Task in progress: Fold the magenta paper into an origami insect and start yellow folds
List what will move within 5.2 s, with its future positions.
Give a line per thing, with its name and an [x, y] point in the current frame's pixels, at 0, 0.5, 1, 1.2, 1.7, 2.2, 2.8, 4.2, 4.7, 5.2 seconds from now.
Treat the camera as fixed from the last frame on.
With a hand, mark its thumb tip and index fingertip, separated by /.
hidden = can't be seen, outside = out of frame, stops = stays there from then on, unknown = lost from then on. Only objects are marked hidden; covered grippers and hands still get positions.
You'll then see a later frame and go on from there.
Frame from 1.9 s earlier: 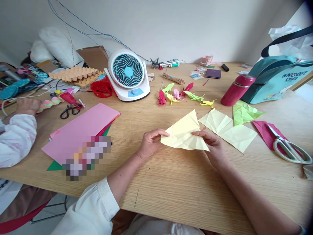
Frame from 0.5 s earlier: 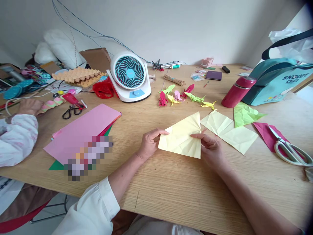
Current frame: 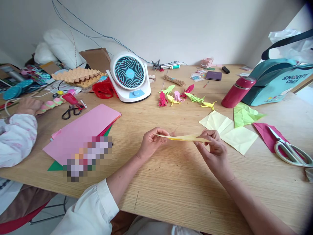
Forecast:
pale yellow origami paper: [183, 138] [193, 136] [189, 146] [188, 155] [183, 146] [185, 147] [185, 141] [186, 134] [187, 136] [189, 138]
left hand: [169, 138]/[168, 136] [175, 146]/[172, 136] [178, 147]/[179, 138] [179, 149]/[184, 144] [177, 151]/[179, 142] [177, 152]/[180, 143] [171, 143]/[176, 141] [170, 137]/[169, 138] stops
right hand: [195, 142]/[194, 140] [207, 140]/[206, 138] [197, 148]/[191, 140] [191, 154]/[187, 140] [196, 151]/[192, 140] [196, 149]/[192, 143] [199, 143]/[194, 140] [200, 138]/[197, 139] [198, 140]/[196, 137] [203, 142]/[199, 140]

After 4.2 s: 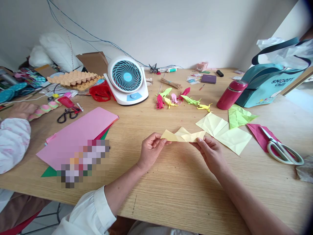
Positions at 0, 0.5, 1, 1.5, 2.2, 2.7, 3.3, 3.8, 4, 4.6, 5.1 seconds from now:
pale yellow origami paper: [183, 136] [184, 138] [186, 140] [184, 136] [184, 132] [182, 130] [184, 137] [180, 144] [180, 144] [179, 144] [182, 141]
left hand: [168, 139]/[167, 140] [166, 139]/[166, 140] [166, 140]/[165, 140] [165, 138]/[165, 140] [165, 137]/[161, 141] [163, 136]/[156, 139] [165, 146]/[165, 145] [170, 145]/[173, 143] [170, 144]/[173, 140] [170, 144]/[171, 135] [165, 139]/[165, 130]
right hand: [197, 139]/[193, 141] [194, 142]/[193, 139] [200, 143]/[196, 142] [198, 141]/[195, 140] [200, 137]/[198, 141] [199, 137]/[204, 137] [205, 141]/[203, 140] [190, 147]/[187, 143] [189, 147]/[188, 140] [192, 147]/[191, 139] [198, 144]/[197, 137]

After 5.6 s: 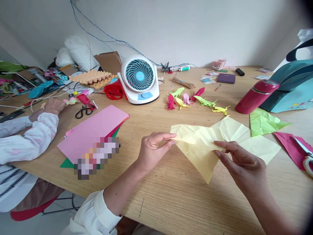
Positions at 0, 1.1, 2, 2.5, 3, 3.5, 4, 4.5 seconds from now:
right hand: [215, 152]/[215, 144] [218, 150]/[218, 143] [221, 150]/[220, 146] [222, 150]/[221, 147] [222, 151]/[220, 148] [222, 151]/[219, 149] [224, 150]/[221, 147] [228, 151]/[226, 149]

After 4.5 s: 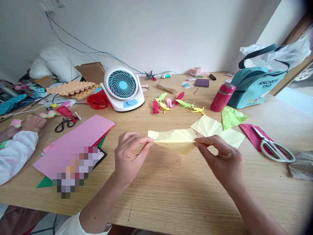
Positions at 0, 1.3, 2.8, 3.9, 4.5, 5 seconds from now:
pale yellow origami paper: [176, 139] [163, 172] [165, 180] [166, 180] [167, 180] [170, 181]
left hand: [149, 141]/[153, 142] [152, 135]/[147, 137] [168, 151]/[169, 152] [168, 148]/[169, 151] [170, 149]/[171, 152] [172, 161]/[174, 153]
right hand: [198, 144]/[196, 142] [186, 172]/[189, 174] [180, 187]/[175, 179] stops

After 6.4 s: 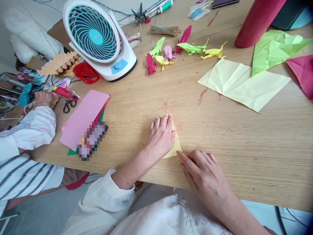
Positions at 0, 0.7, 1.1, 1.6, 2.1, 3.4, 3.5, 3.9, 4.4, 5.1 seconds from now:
pale yellow origami paper: [173, 145] [174, 144] [175, 143] [175, 141] [174, 140] [165, 145] [164, 145] [163, 144] [163, 144] [165, 148]
left hand: [175, 131]/[172, 116] [182, 133]/[173, 116] [185, 137]/[172, 116] [192, 145]/[171, 115] [192, 148]/[172, 116] [182, 144]/[171, 117] [180, 139]/[170, 116] [177, 128]/[174, 114] [176, 113]/[170, 109] [170, 131]/[169, 118]
right hand: [185, 164]/[177, 153] [186, 166]/[179, 160] [187, 165]/[181, 156] [188, 166]/[182, 162] [191, 166]/[183, 161] [188, 164]/[178, 153] [188, 163]/[178, 153] [188, 163]/[178, 153] [188, 163]/[179, 152] [190, 166]/[181, 155]

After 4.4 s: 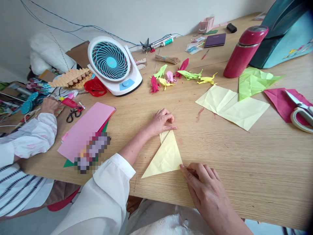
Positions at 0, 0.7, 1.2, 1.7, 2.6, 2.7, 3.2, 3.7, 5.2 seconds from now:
pale yellow origami paper: [165, 157] [167, 161] [176, 169] [176, 165] [170, 159] [169, 159] [167, 161] stops
left hand: [177, 128]/[171, 124] [172, 145]/[171, 132] [172, 148]/[170, 136] [168, 138]/[164, 139] [165, 132]/[168, 132] [165, 133]/[168, 133] [167, 131]/[168, 133] [166, 131]/[170, 131] [161, 133]/[165, 134]
right hand: [190, 178]/[181, 167] [192, 181]/[182, 169] [179, 147]/[174, 139] [173, 149]/[173, 143] [169, 140]/[175, 149] stops

